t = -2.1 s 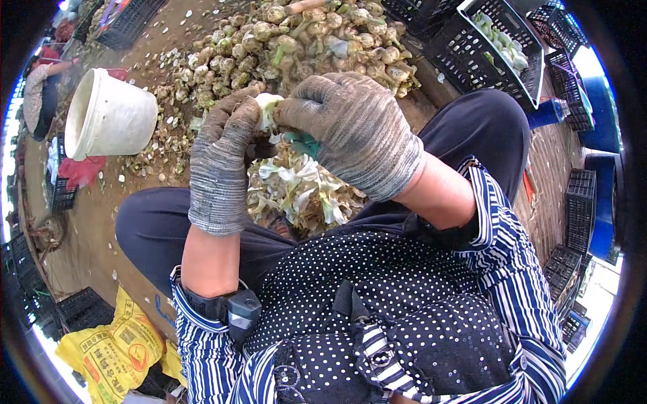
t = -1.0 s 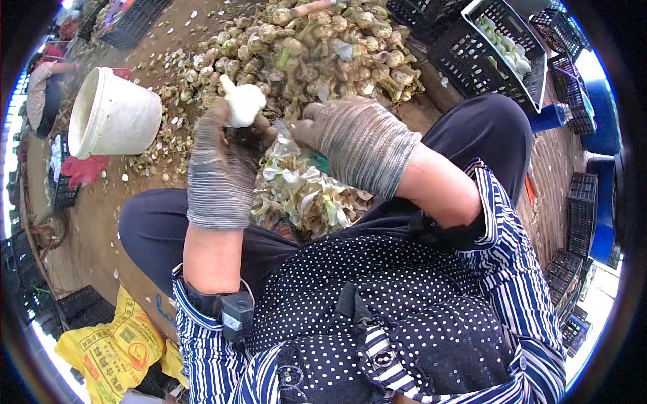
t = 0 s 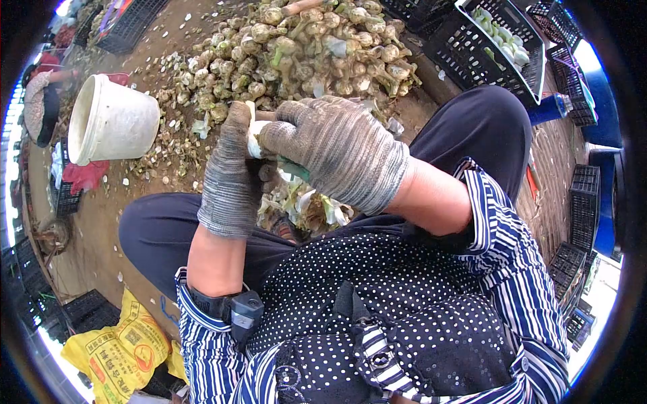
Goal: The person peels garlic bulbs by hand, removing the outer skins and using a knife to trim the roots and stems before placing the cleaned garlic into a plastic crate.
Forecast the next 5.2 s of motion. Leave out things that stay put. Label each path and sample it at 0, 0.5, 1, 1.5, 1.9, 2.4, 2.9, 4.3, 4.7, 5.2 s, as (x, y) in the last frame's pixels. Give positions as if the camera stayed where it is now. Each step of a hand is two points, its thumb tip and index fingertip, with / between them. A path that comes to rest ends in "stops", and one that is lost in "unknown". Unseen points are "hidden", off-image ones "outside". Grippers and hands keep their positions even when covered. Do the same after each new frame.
garlic bulb with short stem: (258, 137) (251, 131) (238, 122) (253, 114) (241, 116) (201, 126) (203, 158) (248, 197) (227, 213) hidden
left hand: (237, 105)/(275, 122) (224, 100)/(270, 121) (209, 103)/(257, 111) (237, 113)/(243, 105) (205, 109)/(238, 102) (167, 114)/(218, 101) (177, 130)/(208, 132) (236, 141)/(255, 141) (201, 157)/(241, 137) (255, 171)/(235, 129)
right hand: (284, 155)/(269, 131) (279, 153)/(263, 131) (278, 163)/(271, 142) (263, 128)/(267, 142) (254, 128)/(255, 140) (277, 60)/(280, 80) (317, 104)/(312, 94) (244, 159)/(259, 144) (248, 168)/(251, 151) (273, 162)/(263, 129)

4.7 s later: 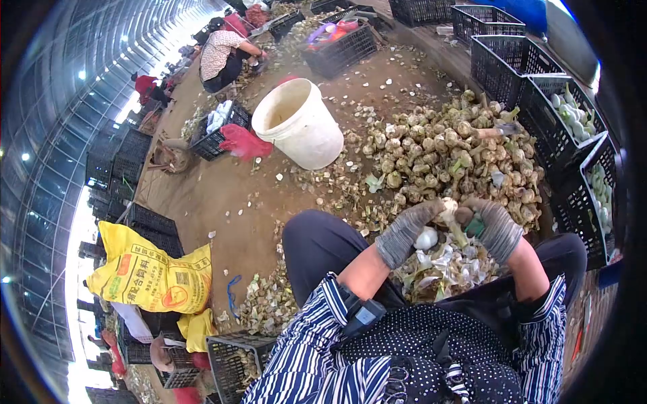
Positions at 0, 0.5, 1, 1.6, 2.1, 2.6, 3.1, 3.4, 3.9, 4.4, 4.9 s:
garlic bulb with short stem: (426, 238) hidden hidden (428, 233) (433, 237) (429, 228) (435, 233) (434, 233) (436, 247) (439, 240) (425, 228)
garlic bulb with long green stem: (448, 208) (445, 208) (459, 225) (445, 207) (452, 215) (450, 206) (458, 207) (448, 207) (449, 229) (452, 217) (434, 203)
left hand: (437, 206)/(447, 208) (452, 226)/(446, 202) (460, 245)/(465, 210) (436, 197)/(447, 199) (440, 206)/(450, 199) (432, 193)/(448, 196) (434, 196)/(451, 197) (435, 204)/(452, 191) (442, 215)/(454, 215) (442, 203)/(458, 207) (422, 193)/(443, 194)
right hand: (460, 222)/(458, 217) (460, 226)/(461, 210) (471, 231)/(464, 228) (470, 240)/(466, 220) (466, 235)/(462, 225) (467, 229)/(464, 219) (486, 222)/(479, 211) (473, 234)/(473, 221) (467, 241)/(466, 225) (462, 235)/(459, 219) (466, 235)/(462, 223)

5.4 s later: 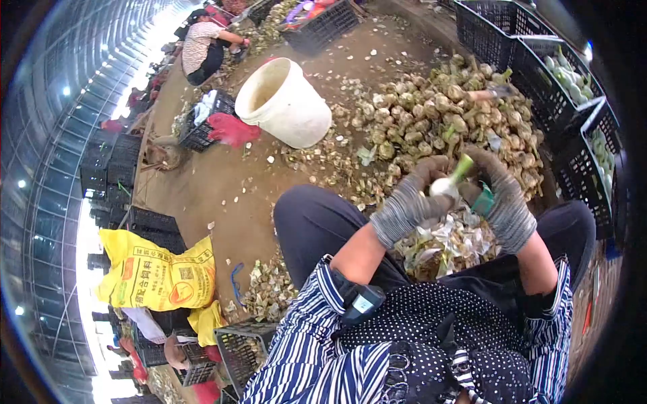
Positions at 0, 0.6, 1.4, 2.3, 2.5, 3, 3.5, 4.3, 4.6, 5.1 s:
garlic bulb with short stem: (421, 201) (429, 209) hidden hidden hidden (434, 221) (442, 226) (445, 230) (436, 213) (453, 204)
garlic bulb with long green stem: (444, 189) (445, 164) (454, 204) (454, 195) (455, 198) (452, 188) (466, 197) (469, 204) (454, 182) (464, 171)
left hand: (450, 204)/(447, 163) (442, 181)/(442, 159) (447, 214)/(453, 187) (454, 206)/(451, 180) (459, 208)/(453, 185) (451, 203)/(449, 169) (461, 207)/(462, 182) (466, 212)/(466, 186) (435, 172)/(456, 169) (455, 163)/(465, 165)
right hand: (467, 189)/(467, 161) (472, 190)/(467, 169) (471, 203)/(469, 196) (476, 201)/(472, 189) (473, 202)/(471, 182) (487, 187)/(487, 172) (482, 195)/(480, 186) (487, 198)/(483, 188) (498, 191)/(495, 182) (487, 209)/(484, 194)

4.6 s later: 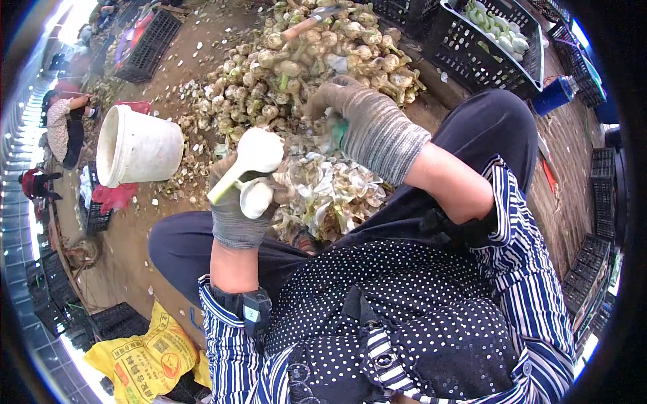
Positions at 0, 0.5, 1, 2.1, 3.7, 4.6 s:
garlic bulb with short stem: (256, 197) (268, 176) (275, 165) hidden hidden hidden
garlic bulb with long green stem: (260, 150) (263, 132) (276, 126) hidden hidden hidden
left hand: (225, 157)/(259, 132) (234, 136)/(271, 121) (241, 122)/(280, 106) (231, 49)/(236, 40) (242, 146)/(247, 127) (242, 145)/(243, 132)
right hand: (331, 123)/(322, 115) (329, 151)/(319, 135) (365, 185)/(354, 178) (360, 176)/(352, 167) (264, 145)/(264, 137) (261, 150)/(261, 137)

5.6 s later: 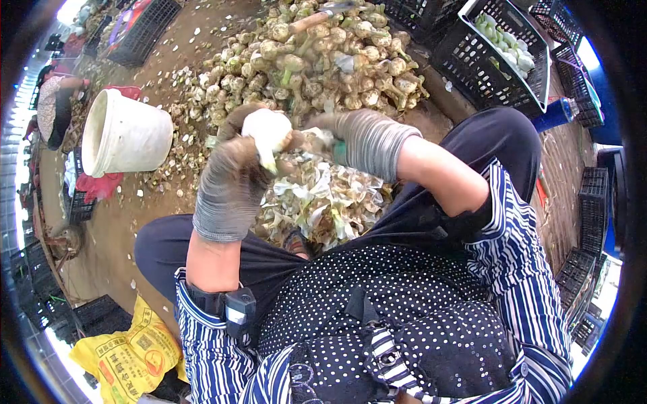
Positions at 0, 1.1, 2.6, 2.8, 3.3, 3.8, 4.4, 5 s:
garlic bulb with pale stem: (267, 130) (250, 123) (250, 126) (247, 122) (238, 116) (254, 123) (260, 131) (254, 134)
left hand: (241, 137)/(264, 106) (216, 124)/(246, 114) (230, 131)/(247, 109) (224, 129)/(240, 105) (212, 122)/(234, 109) (231, 127)/(252, 110) (235, 123)/(257, 118) (229, 124)/(265, 127)
right hand: (323, 142)/(306, 129) (286, 125)/(276, 104) (279, 148)/(271, 127) (274, 148)/(260, 120) (283, 173)/(274, 156) (284, 144)/(258, 115) (275, 112)/(280, 136) (272, 123)/(278, 147)

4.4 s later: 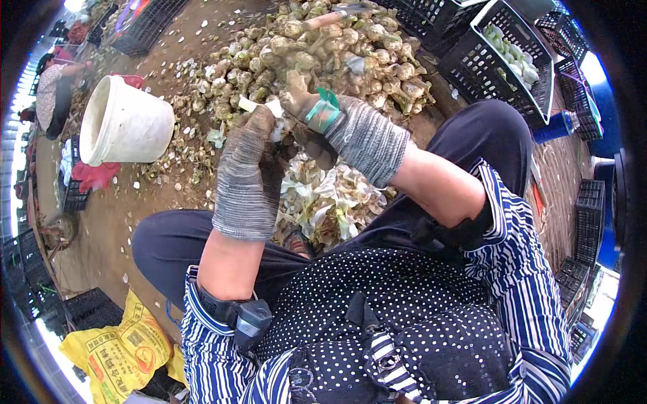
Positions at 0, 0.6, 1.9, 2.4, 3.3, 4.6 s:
garlic bulb with pale stem: (276, 123) (271, 126) (270, 127) (274, 126) (276, 145) (270, 156)
left hand: (252, 113)/(273, 110) (246, 114)/(282, 120) (244, 112)/(275, 111) (254, 117)/(271, 125) (257, 119)/(283, 124) (277, 136)/(275, 114)
right hand: (295, 105)/(296, 131) (291, 116)/(293, 142) (287, 114)/(291, 141) (286, 131)/(291, 133) (307, 171)/(301, 156) (342, 122)/(337, 114)

